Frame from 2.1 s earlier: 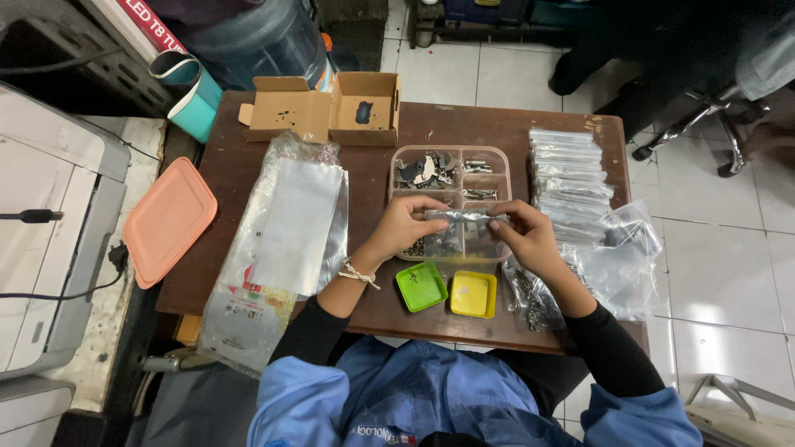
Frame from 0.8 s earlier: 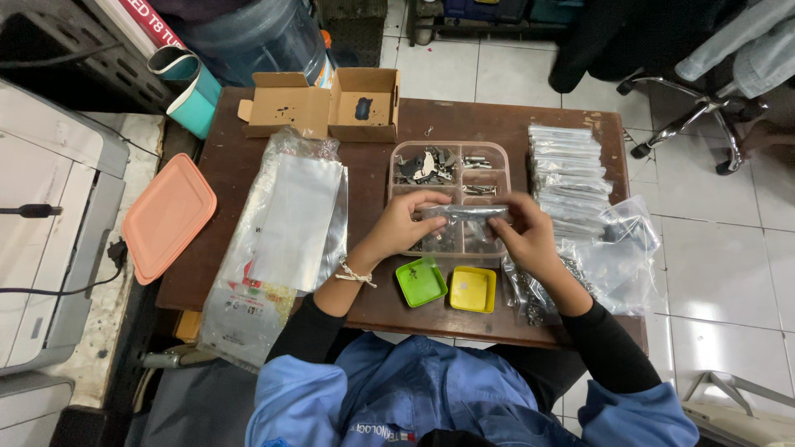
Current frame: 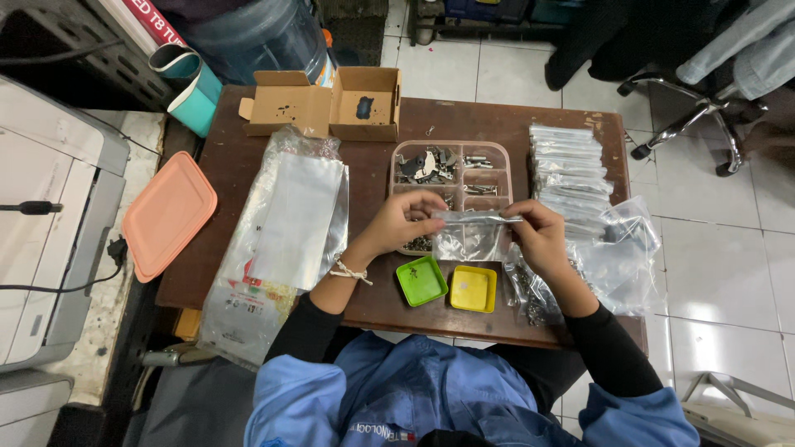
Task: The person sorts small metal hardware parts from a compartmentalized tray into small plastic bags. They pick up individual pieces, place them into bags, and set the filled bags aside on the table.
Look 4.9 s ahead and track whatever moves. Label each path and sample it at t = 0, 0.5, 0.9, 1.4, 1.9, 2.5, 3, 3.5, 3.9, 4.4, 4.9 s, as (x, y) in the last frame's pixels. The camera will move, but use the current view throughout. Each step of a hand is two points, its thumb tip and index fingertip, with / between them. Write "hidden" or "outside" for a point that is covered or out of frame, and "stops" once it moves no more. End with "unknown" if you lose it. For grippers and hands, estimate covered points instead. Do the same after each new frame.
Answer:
left hand: (442, 226)/(447, 202) (447, 220)/(453, 204) (447, 225)/(453, 208) (441, 227)/(455, 212) (451, 230)/(459, 216) (449, 249)/(453, 246) (462, 254)/(468, 247) (462, 239)/(463, 220) (458, 230)/(468, 222) (442, 218)/(455, 210) (437, 220)/(457, 212)
right hand: (510, 217)/(505, 212) (497, 223)/(496, 190) (500, 217)/(496, 203) (495, 234)/(494, 214) (503, 219)/(492, 215) (486, 232)/(479, 211) (497, 232)/(492, 229) (485, 229)/(480, 223) (481, 235)/(479, 234) (486, 139)/(490, 139) (476, 199)/(473, 199)

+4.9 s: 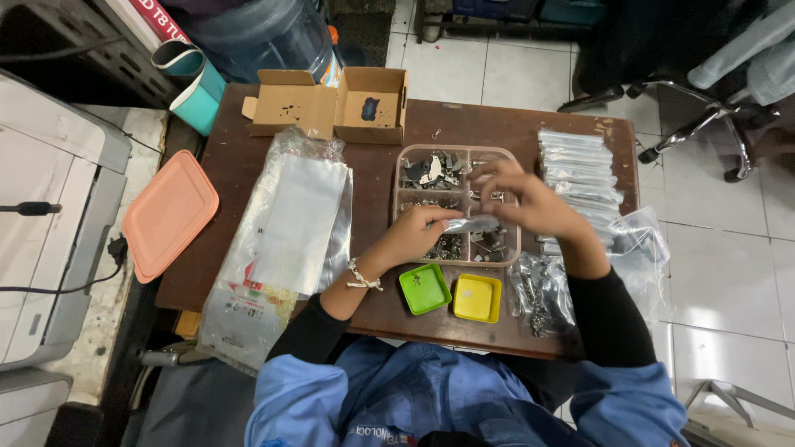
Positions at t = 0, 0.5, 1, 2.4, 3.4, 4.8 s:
rolled clear plastic bag of metal parts: (470, 225) (470, 219) (463, 237) (468, 244) (556, 243) hidden
left hand: (443, 229)/(463, 221) (442, 221)/(461, 202) (453, 229)/(469, 228) (463, 241)/(471, 237) (537, 262)/(542, 236) (547, 184)/(538, 180)
right hand: (484, 209)/(480, 209) (481, 261)/(484, 255) (491, 224)/(489, 225) (475, 244)/(479, 243) (584, 251)/(571, 231) (654, 225)/(671, 211)

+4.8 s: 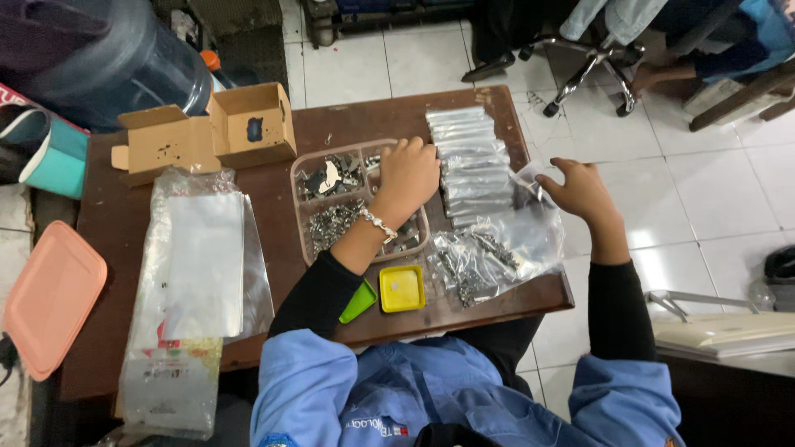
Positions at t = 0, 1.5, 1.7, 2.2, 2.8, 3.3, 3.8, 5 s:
loose clear plastic bag of metal parts: (518, 236) (408, 199) (394, 220) (370, 206) (369, 247) (371, 231) (376, 233) (438, 247)
left hand: (436, 164)/(428, 162) (405, 220)/(410, 208) (371, 220)/(377, 205) (338, 223)/(317, 198) (343, 267)/(343, 242) (343, 206)/(332, 224) (355, 220)/(354, 222) (395, 238)/(385, 200)
right hand: (538, 178)/(551, 161) (443, 214)/(436, 209) (423, 210)/(413, 209) (402, 207)/(413, 174) (407, 236)/(393, 235) (387, 205)/(387, 208) (375, 206)/(382, 214) (469, 227)/(454, 201)

